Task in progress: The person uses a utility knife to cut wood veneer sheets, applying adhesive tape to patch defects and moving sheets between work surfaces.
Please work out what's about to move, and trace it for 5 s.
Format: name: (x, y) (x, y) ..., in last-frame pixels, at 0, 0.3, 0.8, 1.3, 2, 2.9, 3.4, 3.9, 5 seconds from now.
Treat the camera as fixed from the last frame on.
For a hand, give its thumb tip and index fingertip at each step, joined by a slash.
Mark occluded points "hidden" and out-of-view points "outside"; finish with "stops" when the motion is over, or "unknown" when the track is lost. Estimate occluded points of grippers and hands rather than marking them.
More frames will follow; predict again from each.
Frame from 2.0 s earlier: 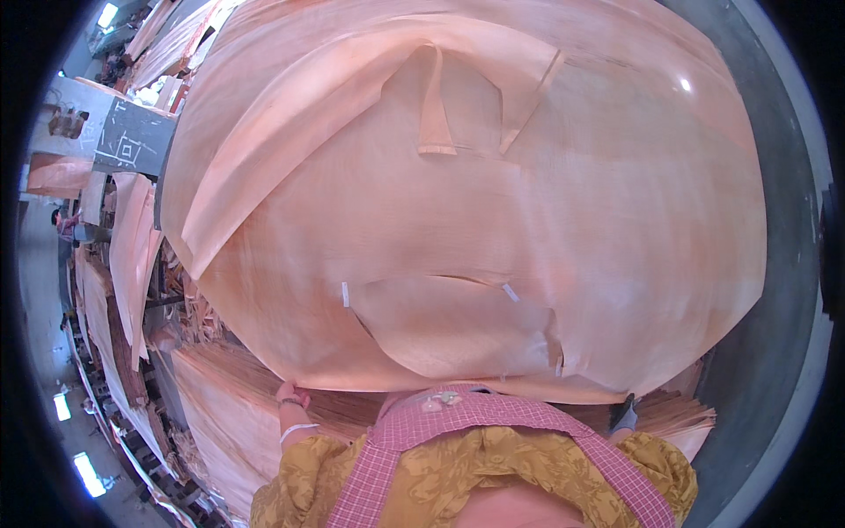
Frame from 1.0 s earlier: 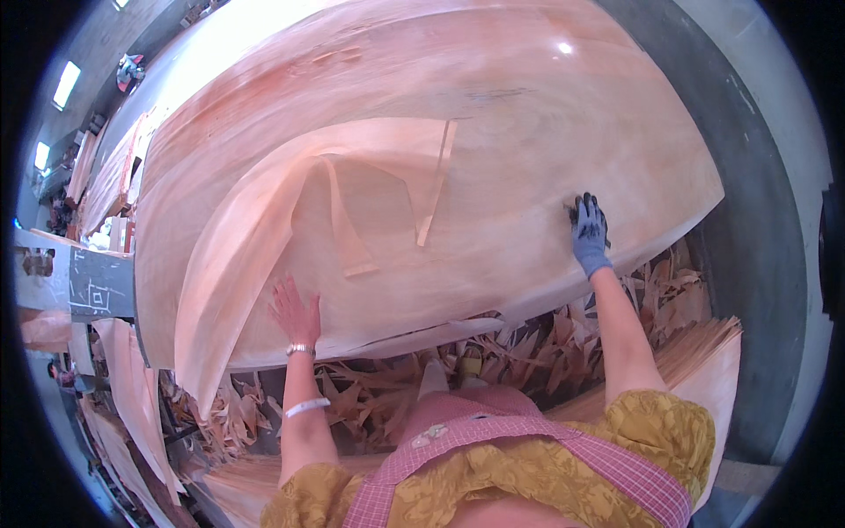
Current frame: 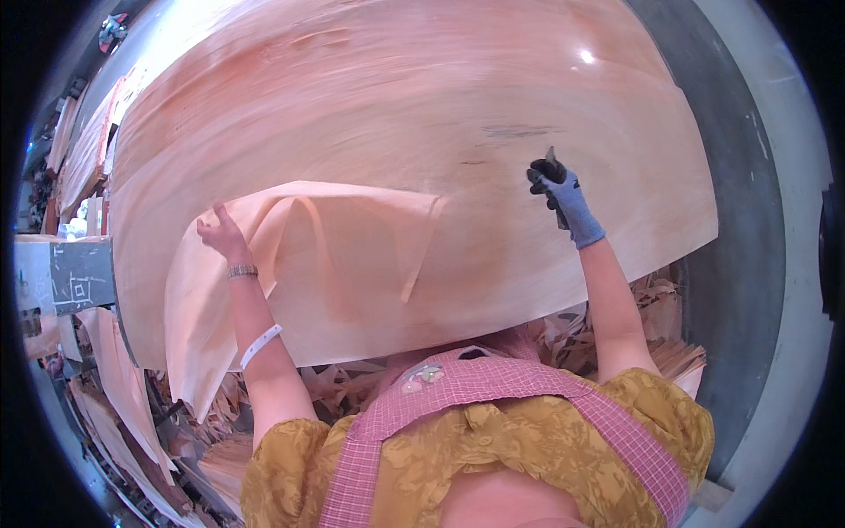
long torn veneer offcut: (257, 211) (280, 191) (295, 165) (426, 155) (406, 184) (406, 184) (406, 184) (406, 184) (400, 261)
utility knife: (552, 172) (435, 197) (384, 208) (582, 129) (522, 128) (590, 113) (497, 130) (587, 132) (546, 137)
leaf-shaped veneer patch: hidden hidden hidden hidden hidden hidden hidden (529, 138) (510, 148)
white tape strip: (260, 343) (275, 321) (284, 322) (444, 296) (474, 281) (485, 277) (488, 276) (475, 278) (409, 369)
left hand: (219, 203)/(203, 222) (241, 178)/(224, 190) (254, 162)/(239, 175) (465, 152)/(449, 127) (464, 145)/(443, 124) (484, 141)/(438, 123) (486, 145)/(439, 118) (482, 145)/(439, 121) (524, 245)/(526, 240)
right hand: (526, 173)/(528, 164) (424, 231)/(425, 189) (397, 221)/(390, 198) (569, 134)/(568, 140) (534, 134)/(528, 124) (587, 116)/(582, 113) (508, 128)/(504, 125) (589, 135)/(588, 127) (546, 147)/(553, 145)

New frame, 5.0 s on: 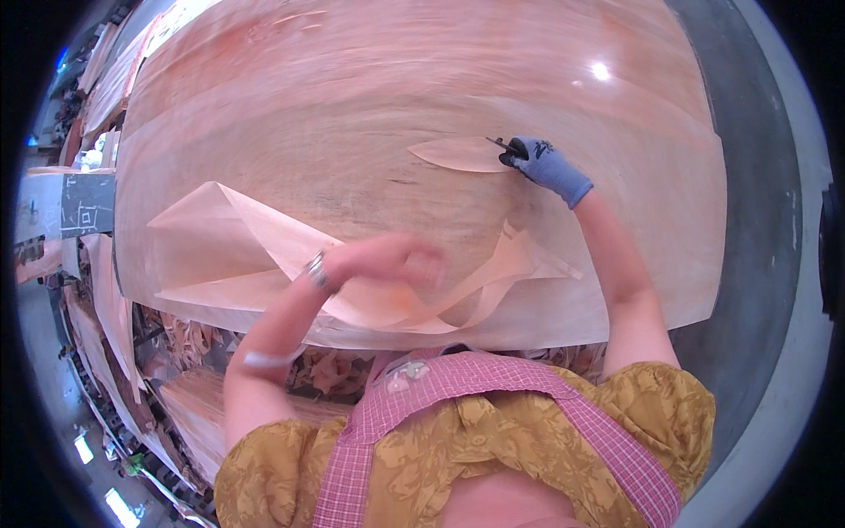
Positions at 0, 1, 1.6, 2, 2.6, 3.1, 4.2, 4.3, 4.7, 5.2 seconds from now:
long torn veneer offcut: (310, 257) (321, 248) (321, 248) (321, 248) (321, 248) (321, 248) (295, 228) (267, 239) (256, 290) (230, 311)
utility knife: (508, 148) (445, 218) (420, 255) (502, 157) (504, 136) (538, 158) (397, 238) (374, 252) (432, 355) (344, 415)
leaf-shaped veneer patch: (462, 154) (496, 159) (494, 157) (472, 156) (470, 149) (464, 157) stops
white tape strip: (271, 359) (385, 258) (379, 289) (485, 184) (478, 146) (507, 162) (499, 173) (499, 173) hidden hidden
left hand: (422, 271)/(433, 264) (447, 170)/(450, 160) (452, 165)/(451, 165) (462, 170)/(456, 160) (463, 158)/(468, 132) (487, 165)/(492, 144) (225, 213)/(216, 179) (209, 213)/(201, 178) (220, 280)/(217, 258) (224, 312)/(232, 306)
right hand: (503, 159)/(517, 158) (421, 244)/(419, 230) (413, 298)/(412, 286) (495, 187)/(497, 190) (487, 148)/(487, 154) (522, 169)/(519, 176) (383, 263)/(390, 217) (378, 270)/(377, 243) (437, 362)/(438, 350) (336, 409)/(347, 406)

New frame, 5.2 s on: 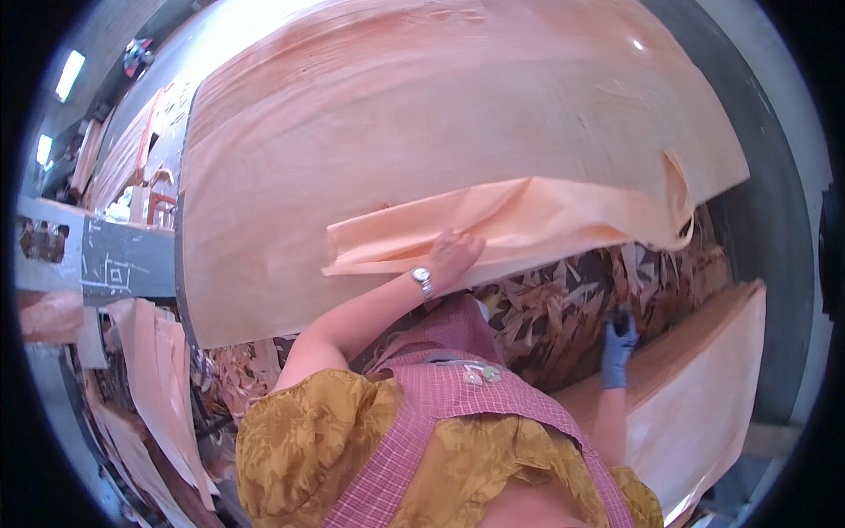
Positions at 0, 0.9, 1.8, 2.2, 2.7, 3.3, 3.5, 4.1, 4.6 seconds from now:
long torn veneer offcut: (508, 222) (347, 319) (517, 381) (540, 364) (529, 362) stops
utility knife: (621, 317) (390, 351) (496, 399) (529, 382) (435, 376) (421, 396) (441, 378) (442, 354) (437, 370)
thin veneer sliver: hidden hidden hidden hidden (438, 355) (406, 385) (426, 372) (469, 320) (456, 349)
left hand: (469, 254)/(478, 243) (327, 328)/(346, 278) (445, 247)/(463, 225) (447, 253)/(460, 224) (434, 246)/(425, 206) (441, 249)/(453, 223) (441, 249)/(458, 226) (443, 255)/(464, 234) (445, 257)/(460, 228)
right hand: (610, 318)/(618, 307) (368, 334)/(386, 323) (489, 399)/(491, 403) (523, 381)/(530, 387) (422, 370)/(427, 371) (417, 390)/(415, 386) (437, 377)/(438, 372) (435, 363)/(435, 352) (428, 374)/(432, 367)

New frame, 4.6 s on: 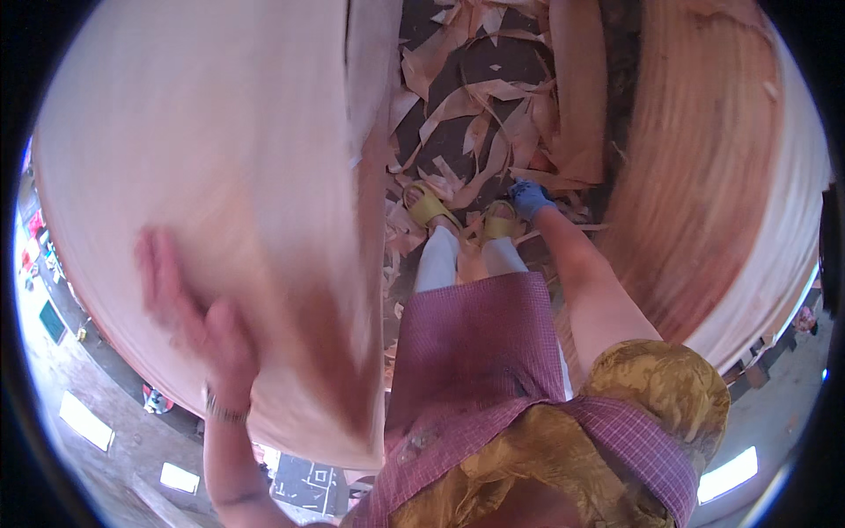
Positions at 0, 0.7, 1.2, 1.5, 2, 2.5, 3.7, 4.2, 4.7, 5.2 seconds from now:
utility knife: (515, 185) (492, 221) (597, 225) outside (72, 421) (111, 300) (144, 224) (198, 328) (173, 162) (152, 328)
tapered veneer scrap: (535, 231) (485, 243) (534, 304) (454, 515) outside (194, 411) (201, 388) (203, 411) (188, 402) (196, 386)
left hand: (222, 297)/(162, 235) (211, 286)/(160, 235) (216, 295)/(164, 256) (360, 435)/(494, 467) (143, 507)/(130, 493) (224, 371)/(230, 366) (209, 331)/(208, 354) (203, 336)/(199, 379) (203, 336)/(181, 371) (210, 334)/(180, 350)
right hand: (514, 202)/(508, 188) (492, 234)/(499, 229) (564, 265)/(547, 238) outside/(555, 499) (112, 454)/(112, 424) (113, 303)/(103, 286) (120, 210)/(123, 201) (179, 316)/(180, 316) (173, 149)/(163, 140) (159, 330)/(151, 328)

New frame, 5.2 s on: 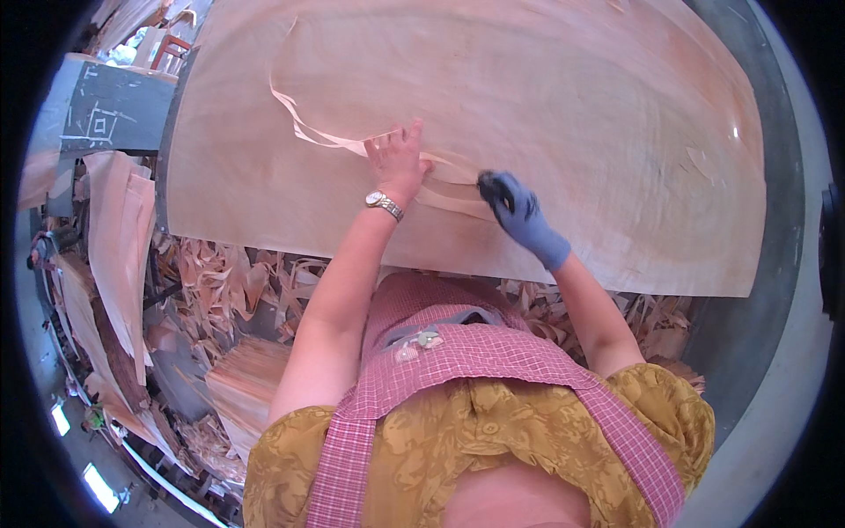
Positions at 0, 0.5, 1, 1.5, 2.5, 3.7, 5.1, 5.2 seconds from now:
utility knife: (486, 182) (483, 125) (412, 54) hidden (76, 141) (434, 194) (687, 148) (686, 148)
tapered veneer scrap: (422, 165) (267, 293) hidden hidden hidden hidden hidden hidden
white tape strip: hidden hidden hidden hidden hidden (409, 151) (549, 130) (549, 130)
left hand: (426, 163)/(418, 121) (239, 325)/(235, 322) (44, 153)/(54, 134) (65, 110)/(73, 108) unknown
right hand: (487, 196)/(485, 180) (476, 137)/(473, 126) (404, 73)/(410, 69) unknown

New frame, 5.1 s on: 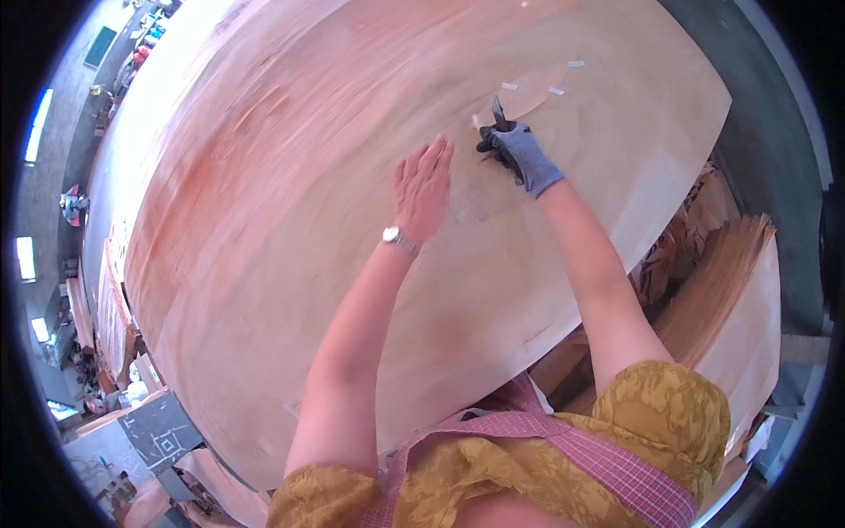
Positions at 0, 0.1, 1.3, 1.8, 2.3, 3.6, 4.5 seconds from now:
large veneer sheet: (456, 238) (456, 238) (456, 238) (456, 238) (456, 238) (264, 405) (285, 488)
utility knife: (499, 115) (498, 119) (626, 365) outside outside hidden (290, 505)
long thin wooden stick: hidden hidden hidden outside outside (355, 491) (292, 496)
left hand: (434, 202)/(439, 168) (450, 171)/(458, 138) (360, 312)/(345, 283) (270, 418)/(251, 403) (245, 431)/(230, 418) (192, 382)/(186, 373) (330, 514)/(332, 509)
right hand: (490, 128)/(490, 134) (484, 134)/(485, 142) (621, 360)/(624, 360) outside outside outside/(309, 527) (285, 504)/(294, 503)

